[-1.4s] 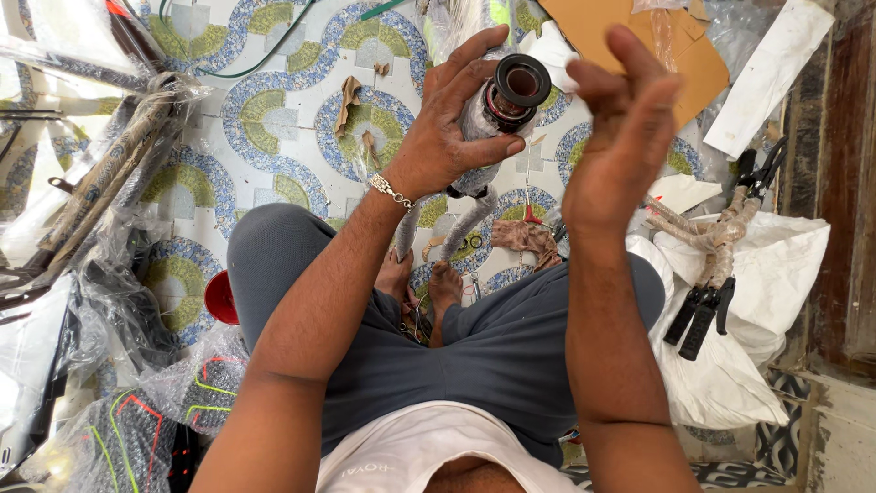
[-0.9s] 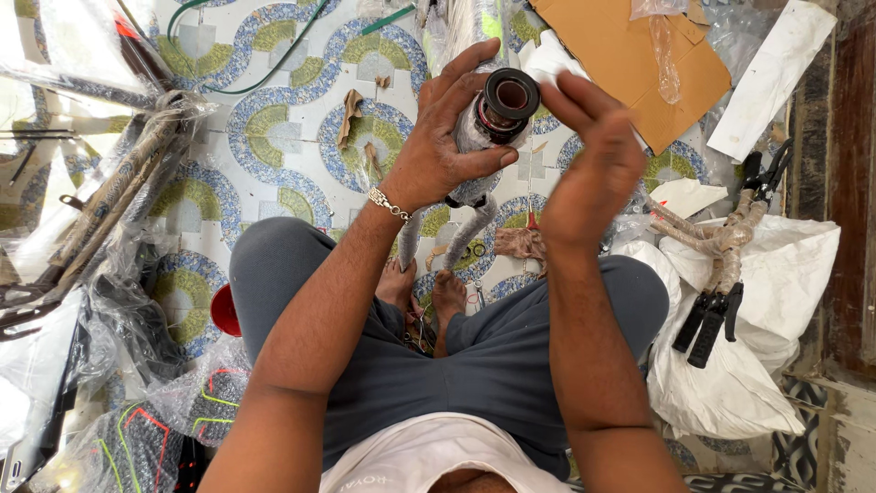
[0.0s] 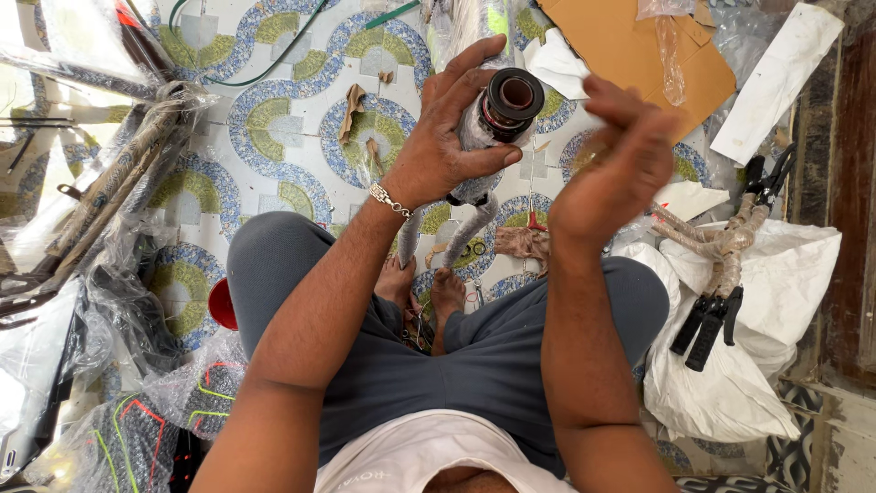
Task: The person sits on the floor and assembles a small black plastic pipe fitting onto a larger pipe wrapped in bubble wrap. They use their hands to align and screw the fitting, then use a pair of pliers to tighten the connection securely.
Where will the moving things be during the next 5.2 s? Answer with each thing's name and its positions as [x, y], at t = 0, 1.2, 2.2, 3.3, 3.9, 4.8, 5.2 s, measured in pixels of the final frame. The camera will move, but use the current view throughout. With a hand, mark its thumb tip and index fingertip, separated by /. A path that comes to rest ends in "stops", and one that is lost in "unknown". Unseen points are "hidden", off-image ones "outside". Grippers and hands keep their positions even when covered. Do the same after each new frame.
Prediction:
black threaded ring fitting: [516, 93] [519, 93] [514, 101] [517, 106] stops
right hand: [677, 132]/[605, 107] [630, 114]/[583, 63] [643, 121]/[593, 65] [670, 111]/[614, 72] [658, 116]/[624, 71] [669, 117]/[638, 62] [677, 126]/[648, 65]

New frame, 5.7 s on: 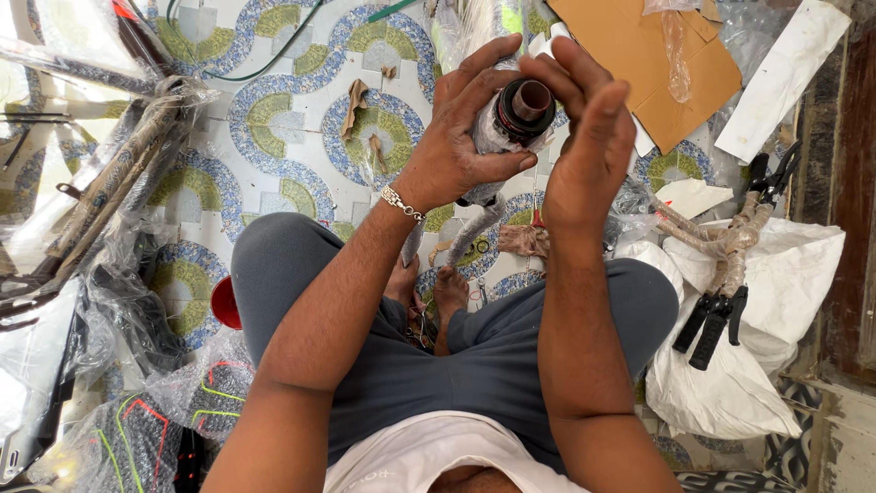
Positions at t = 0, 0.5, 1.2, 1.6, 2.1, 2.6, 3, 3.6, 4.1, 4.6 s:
left hand: [530, 169]/[527, 86] [530, 172]/[528, 89] [530, 172]/[525, 87] [529, 173]/[527, 88] [527, 172]/[525, 77] [518, 167]/[526, 88] [517, 169]/[475, 35] [506, 179]/[480, 36] [511, 178]/[487, 35] [512, 148]/[507, 63]
right hand: [646, 108]/[600, 53] [649, 105]/[610, 60] [691, 118]/[646, 68] [646, 116]/[616, 55] [562, 117]/[548, 56] [488, 129]/[542, 68] [490, 109]/[504, 79] [512, 120]/[524, 62] [528, 137]/[518, 66] [526, 129]/[511, 76]

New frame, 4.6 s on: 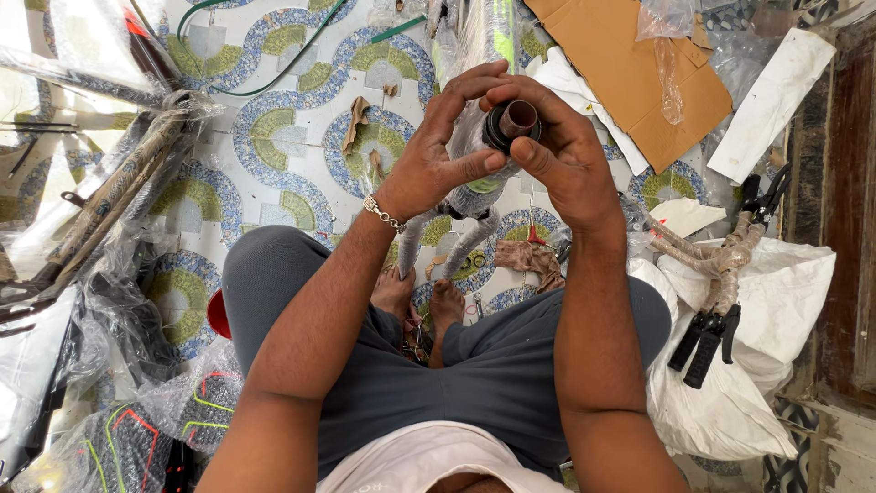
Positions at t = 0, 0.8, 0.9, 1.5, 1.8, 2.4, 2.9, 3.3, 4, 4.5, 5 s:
left hand: [504, 166]/[501, 87] [509, 180]/[509, 90] [508, 179]/[508, 95] [517, 183]/[501, 101] [519, 183]/[494, 101] [515, 186]/[498, 96] [514, 183]/[503, 88] [512, 185]/[503, 93] [496, 181]/[500, 98] stops
right hand: [516, 149]/[503, 99] [500, 149]/[521, 97] [487, 149]/[527, 97] [480, 138]/[519, 91] [511, 151]/[510, 90] [492, 152]/[503, 100] [494, 134]/[495, 94] [494, 137]/[493, 116] [486, 108]/[508, 86] [495, 113]/[505, 101] [494, 120]/[504, 107]

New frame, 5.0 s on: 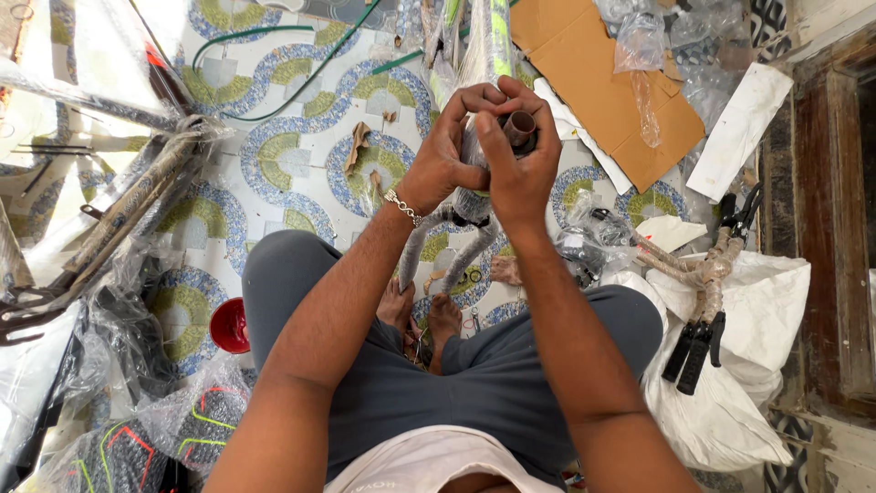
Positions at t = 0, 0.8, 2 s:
left hand: [489, 187]/[495, 111] [489, 188]/[493, 116] [505, 178]/[499, 110]
right hand: [488, 129]/[496, 119] [487, 133]/[491, 118] [502, 152]/[480, 131]

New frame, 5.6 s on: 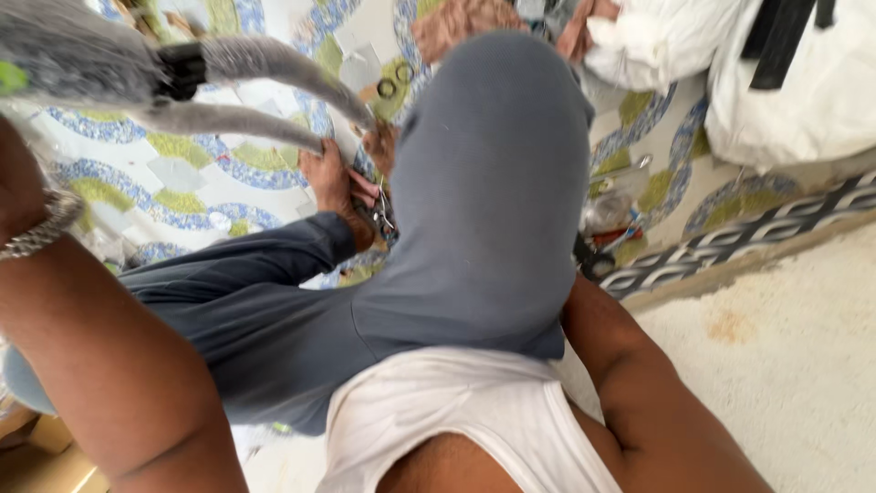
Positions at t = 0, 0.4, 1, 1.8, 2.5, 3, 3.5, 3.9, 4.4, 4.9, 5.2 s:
bubble-wrapped pipe frame with fork: hidden [41, 57] outside [59, 26] [97, 33] [86, 52] [107, 28] [72, 15] [105, 31] outside [71, 19]
yellow and black pliers: hidden hidden hidden hidden hidden hidden [832, 48] [812, 85] [662, 85] [755, 52] outside
pinkish-brown rag: [472, 23] [472, 23] [472, 23] [472, 23] [472, 23] [472, 23] [772, 65] [737, 83] [612, 80] [433, 87] [433, 87]
right hand: [479, 219]/[495, 207] [483, 100]/[523, 98] [461, 120]/[491, 113] [475, 148]/[496, 147] [507, 172]/[523, 178] [524, 201]/[535, 215] outside/[787, 78] [851, 131]/[747, 106] [614, 89]/[701, 37] [703, 136]/[818, 67] outside

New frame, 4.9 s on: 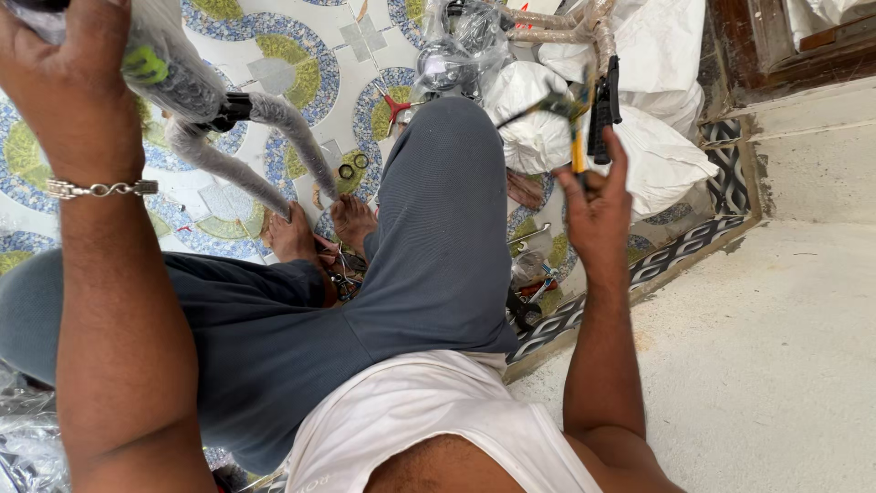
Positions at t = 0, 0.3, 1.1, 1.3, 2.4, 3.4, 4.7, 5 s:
bubble-wrapped pipe frame with fork: [175, 71] [158, 80] [113, 85] [118, 71] [95, 71] [124, 75] [182, 58] [177, 47]
yellow and black pliers: [575, 130] [745, 75] outside outside [227, 26] [197, 118] [138, 128] [91, 139]
left hand: [113, 39]/outside outside [183, 79]/[171, 37] [169, 53]/[176, 52] [138, 46]/outside [146, 62]/outside [257, 63]/outside [254, 56]/outside
right hand: [564, 177]/[606, 136] [742, 164]/[728, 150] outside outside [248, 124]/[236, 111] [310, 216]/[216, 162] [228, 237]/[172, 203] [155, 254]/[88, 201]

